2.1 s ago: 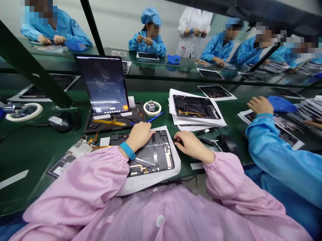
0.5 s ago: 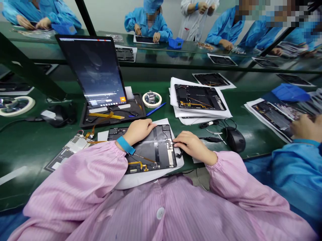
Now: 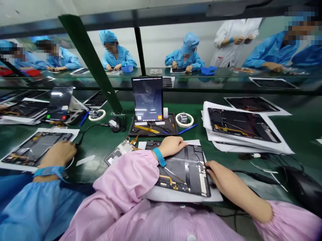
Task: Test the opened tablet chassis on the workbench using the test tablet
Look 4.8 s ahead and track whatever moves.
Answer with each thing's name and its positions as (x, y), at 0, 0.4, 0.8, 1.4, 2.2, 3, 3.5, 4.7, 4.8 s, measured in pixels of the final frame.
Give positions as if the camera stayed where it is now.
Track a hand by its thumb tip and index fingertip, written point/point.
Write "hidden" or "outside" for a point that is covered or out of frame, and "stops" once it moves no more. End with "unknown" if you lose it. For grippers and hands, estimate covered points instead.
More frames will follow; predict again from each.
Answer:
left hand: (188, 144)/(181, 147) (188, 143)/(181, 147) (187, 144)/(179, 149) (187, 145)/(180, 148) (165, 117)/(166, 117) (138, 117)/(136, 114) (146, 119)/(143, 107) (191, 148)/(186, 150) (190, 147)/(186, 150)
right hand: (208, 170)/(204, 170) (210, 172)/(204, 163) (214, 173)/(207, 169) (210, 171)/(205, 168) (209, 169)/(205, 167) (209, 170)/(206, 166) (209, 170)/(206, 166) (214, 175)/(210, 173) (214, 176)/(210, 174)

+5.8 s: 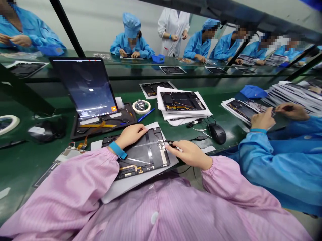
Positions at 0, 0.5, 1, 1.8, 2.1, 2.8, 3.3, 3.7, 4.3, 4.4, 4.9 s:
black USB adapter cable: (198, 139) (198, 141) (198, 142) (195, 145) (195, 145) (195, 145) (195, 145) (173, 138) (192, 144) (193, 144) (190, 142)
right hand: (177, 151)/(165, 147) (168, 142)/(169, 142) (165, 143)/(165, 140) (218, 131)/(221, 126) (216, 129)/(219, 123) unknown

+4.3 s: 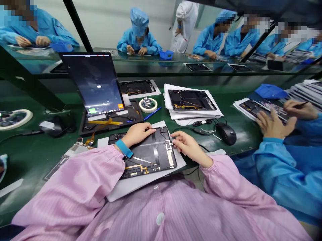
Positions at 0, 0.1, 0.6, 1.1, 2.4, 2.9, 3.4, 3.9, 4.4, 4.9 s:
black USB adapter cable: (201, 147) (202, 147) (199, 144) (197, 145) (209, 150) (208, 141) (206, 131) stops
left hand: (156, 130)/(151, 132) (156, 130)/(151, 132) (156, 130)/(151, 132) (156, 130)/(152, 132) (157, 130)/(152, 135) (157, 131)/(152, 135) (157, 131)/(152, 135) (156, 129)/(154, 132) (89, 108)/(86, 106) (101, 108)/(97, 106)
right hand: (172, 141)/(171, 138) (172, 141)/(171, 137) (172, 147)/(170, 137) (225, 131)/(228, 124) (179, 150)/(177, 144) (173, 146)/(173, 147) unknown

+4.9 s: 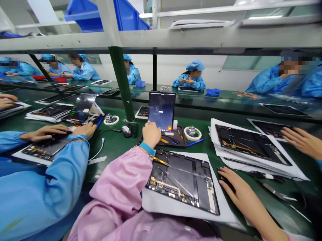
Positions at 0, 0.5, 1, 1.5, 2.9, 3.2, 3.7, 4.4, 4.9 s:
blue pen: (195, 142) (195, 142) (195, 142) (195, 142) (194, 143) (194, 143) (219, 158) (230, 170) (234, 171)
left hand: (158, 128)/(155, 126) (161, 128)/(159, 120) (164, 128)/(162, 119) (171, 129)/(171, 121) (174, 161)/(169, 160) (170, 167)/(163, 166) (169, 167)/(164, 167) (164, 165)/(164, 168) (168, 165)/(165, 167)
right hand: (220, 181)/(218, 172) (220, 182)/(218, 173) (220, 182)/(218, 173) (221, 182)/(217, 173) (203, 146)/(200, 145) (202, 147)/(197, 143) (206, 156)/(208, 155) (212, 171)/(216, 175) (214, 171)/(217, 175)

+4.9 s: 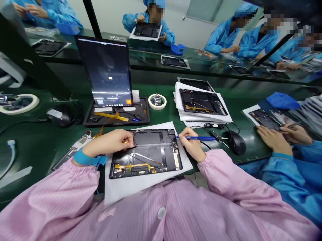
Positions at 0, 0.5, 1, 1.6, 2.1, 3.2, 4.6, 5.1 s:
blue pen: (197, 138) (154, 114) (158, 114) stops
yellow flex ribbon cable: (126, 141) (123, 125) (123, 125) (124, 125) (124, 125) (120, 125) stops
left hand: (133, 145)/(131, 148) (131, 125)/(130, 127) (129, 125)/(128, 125) (130, 128)/(128, 128) (130, 129)/(128, 129) (129, 129)/(124, 131) stops
right hand: (179, 136)/(182, 139) (163, 105)/(161, 101) (157, 109)/(156, 107) (159, 119)/(156, 113) (152, 130)/(156, 124) (153, 126)/(157, 125) (152, 128)/(159, 131) (152, 129)/(158, 131)

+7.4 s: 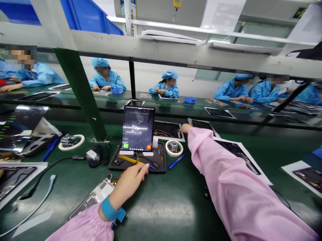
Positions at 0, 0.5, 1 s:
left hand: (148, 164)/(147, 176) (149, 165)/(148, 174) (147, 160)/(148, 168)

